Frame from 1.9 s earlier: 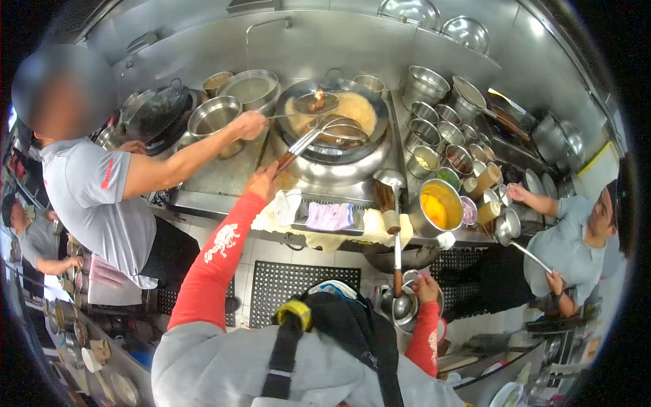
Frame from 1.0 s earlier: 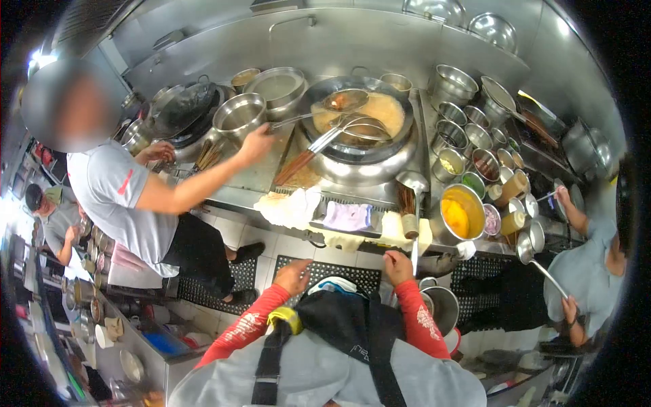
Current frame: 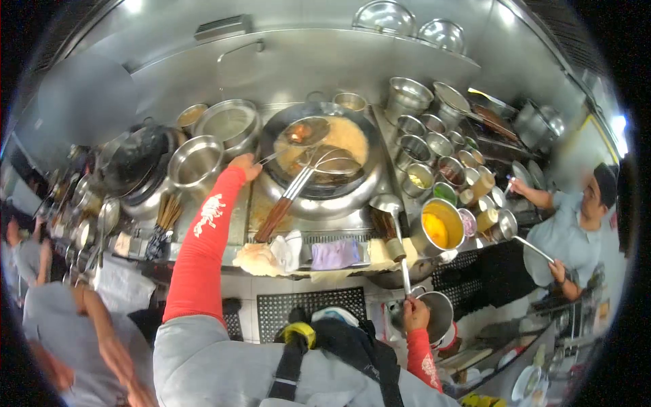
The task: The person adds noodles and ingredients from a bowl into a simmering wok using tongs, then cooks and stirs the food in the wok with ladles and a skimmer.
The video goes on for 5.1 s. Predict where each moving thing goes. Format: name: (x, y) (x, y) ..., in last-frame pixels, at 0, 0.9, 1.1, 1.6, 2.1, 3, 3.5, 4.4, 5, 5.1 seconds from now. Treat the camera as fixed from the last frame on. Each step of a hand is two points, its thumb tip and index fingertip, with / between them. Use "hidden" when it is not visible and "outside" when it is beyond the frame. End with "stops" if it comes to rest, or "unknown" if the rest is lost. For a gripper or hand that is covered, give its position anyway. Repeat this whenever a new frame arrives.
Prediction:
round fine-mesh strainer with wire handle: (304, 132) (324, 155) (330, 159) (330, 153) (329, 147) (191, 165) (196, 165) (196, 165) (197, 159) (198, 159)
long steel ladle with wooden grip: (401, 252) (402, 259) (402, 258) (413, 231) (363, 191) (390, 224) (395, 236) (416, 238) (405, 252) (404, 253)
left hand: (258, 165)/(252, 160) (276, 221)/(277, 218) (283, 227)/(282, 223) (287, 216)/(288, 216) (315, 193)/(316, 195) (178, 199)/(177, 198) (273, 224)/(273, 199) (272, 217)/(273, 193) (244, 140)/(250, 145) (235, 130)/(244, 136)
right hand: (407, 303)/(409, 300) (405, 304)/(412, 294) (404, 303)/(413, 289) (403, 304)/(415, 285) (371, 227)/(367, 211) (414, 287)/(406, 258) (406, 292)/(407, 262) (411, 301)/(421, 279) (403, 296)/(410, 279) (384, 296)/(387, 282)

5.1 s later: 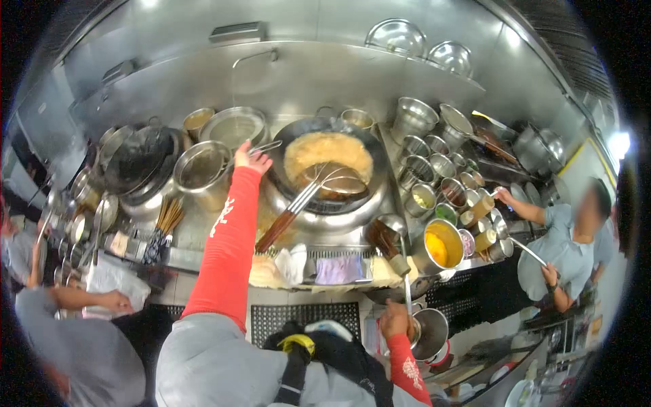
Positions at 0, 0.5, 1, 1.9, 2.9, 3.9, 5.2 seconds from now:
left hand: (248, 139)/(255, 145) (191, 199)/(200, 202) (249, 371)/(240, 369) (254, 394)/(250, 392) (259, 371)/(257, 367) (265, 361)/(263, 358) (280, 368)/(276, 370)
right hand: (385, 312)/(389, 298) (373, 288)/(371, 287) (365, 284)/(364, 284) (323, 300)/(328, 298) (365, 344)/(370, 342) (377, 336)/(378, 332) (377, 341)/(380, 339)

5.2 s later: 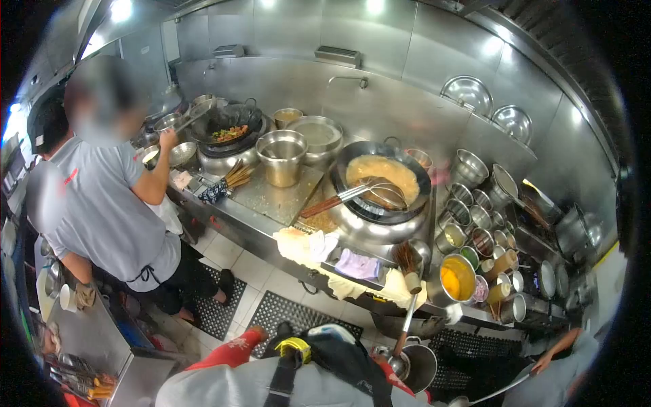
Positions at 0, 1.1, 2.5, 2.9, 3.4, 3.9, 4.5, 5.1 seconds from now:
left hand: (266, 338)/(261, 340) (269, 336)/(265, 334) (264, 340)/(259, 339) (266, 335)/(264, 334) (264, 336)/(260, 334) (269, 336)/(265, 337) (265, 334)/(263, 334) (272, 329)/(270, 325)
right hand: (364, 355)/(367, 355) (366, 363)/(368, 363) (364, 356)/(366, 358) (364, 363)/(365, 365) (368, 360)/(369, 360) (369, 362)/(371, 363) (388, 352)/(381, 356) (402, 330)/(407, 329)

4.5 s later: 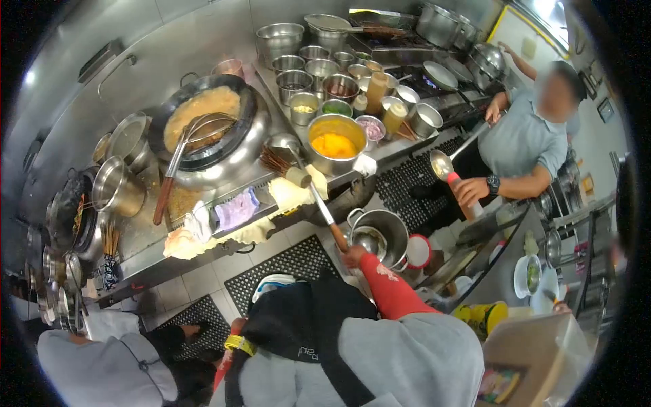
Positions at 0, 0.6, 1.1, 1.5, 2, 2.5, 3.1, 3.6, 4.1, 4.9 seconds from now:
long steel ladle with wooden grip: (315, 194) (313, 185) (224, 114) (192, 111) (204, 102) (217, 104) (183, 114) (188, 110) (200, 110) (229, 89)
left hand: (248, 325)/(248, 325) (248, 315)/(245, 314) (226, 315)/(226, 317) (222, 320)/(226, 326) (235, 334)/(240, 334) (228, 319)/(230, 319) (232, 320)/(231, 320) (231, 321)/(232, 322) stops
right hand: (342, 247)/(341, 254) (328, 225)/(333, 220) (255, 166)/(247, 140) (208, 137)/(199, 122) (229, 132)/(222, 115) (233, 135)/(231, 118) (200, 135)/(199, 119) (208, 136)/(205, 119) (212, 127)/(215, 112) (232, 115)/(238, 98)

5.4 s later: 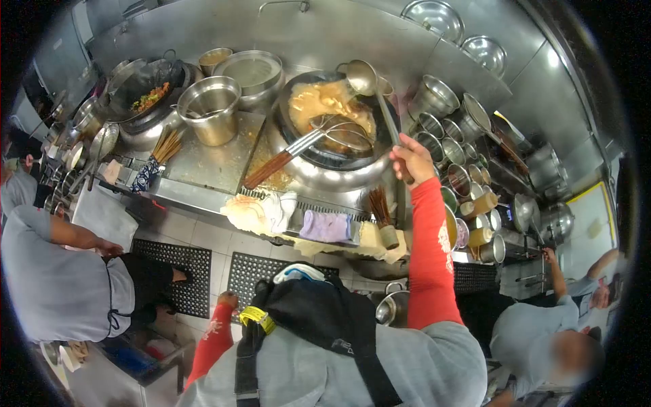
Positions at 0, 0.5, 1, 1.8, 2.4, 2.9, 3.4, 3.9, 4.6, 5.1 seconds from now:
large skimmer with wooden handle: (308, 139) (308, 139) (308, 139) (308, 139) (308, 139) (308, 139) (308, 139) (308, 139) (316, 138) (321, 131)
long steel ladle with wooden grip: (389, 118) (350, 117) (353, 109) (348, 113) (361, 110) (361, 122) (372, 122) (402, 142) (404, 152) (414, 147)
left hand: (236, 297)/(235, 298) (235, 300)/(233, 301) (240, 308)/(239, 311) (238, 307)/(237, 311) (234, 305)/(232, 309) (231, 302)/(232, 300) (238, 305)/(235, 306) (247, 302)/(245, 300) (269, 185)/(276, 160) (278, 172)/(291, 145)
right hand: (394, 149)/(400, 136) (365, 153)/(365, 139) (363, 153)/(366, 131) (368, 157)/(366, 139) (377, 150)/(373, 133) (379, 159)/(377, 143) (394, 164)/(392, 144) (419, 190)/(418, 171) (407, 197)/(412, 179) (413, 208)/(420, 186)

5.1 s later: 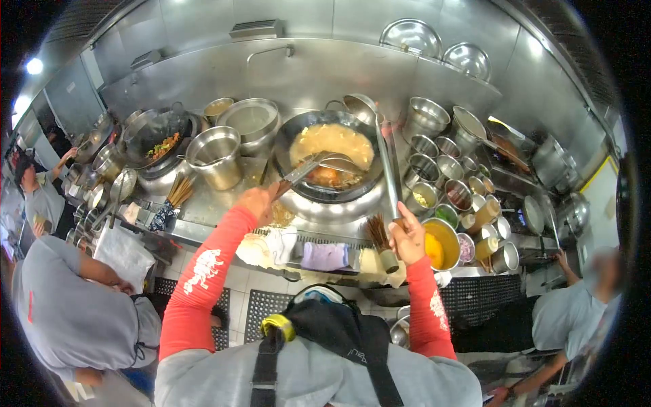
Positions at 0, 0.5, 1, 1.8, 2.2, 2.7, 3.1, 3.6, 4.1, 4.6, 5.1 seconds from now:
large skimmer with wooden handle: (305, 168) (309, 163) (302, 178) stops
long steel ladle with wooden grip: (388, 169) (401, 169) (390, 182) (350, 158) (351, 148) (361, 162) (354, 164) (377, 177) (403, 247) (396, 260) hidden
left hand: (267, 208)/(276, 183) (272, 199)/(279, 178) (268, 220)/(272, 197) (262, 296)/(262, 289) (269, 298)/(267, 291) (272, 296)/(271, 290) (278, 296)/(278, 293) (274, 318)/(272, 314) (265, 339)/(263, 341) (270, 319)/(271, 316) (233, 350)/(232, 350)
right hand: (393, 226)/(400, 205) (403, 231)/(410, 211) (396, 236)/(401, 217) (374, 189)/(366, 175) (361, 185)/(362, 169) (375, 203)/(374, 186) (371, 195)/(370, 180) (384, 223)/(391, 206) (395, 303)/(400, 295) (393, 299)/(401, 290) (330, 314)/(330, 309)

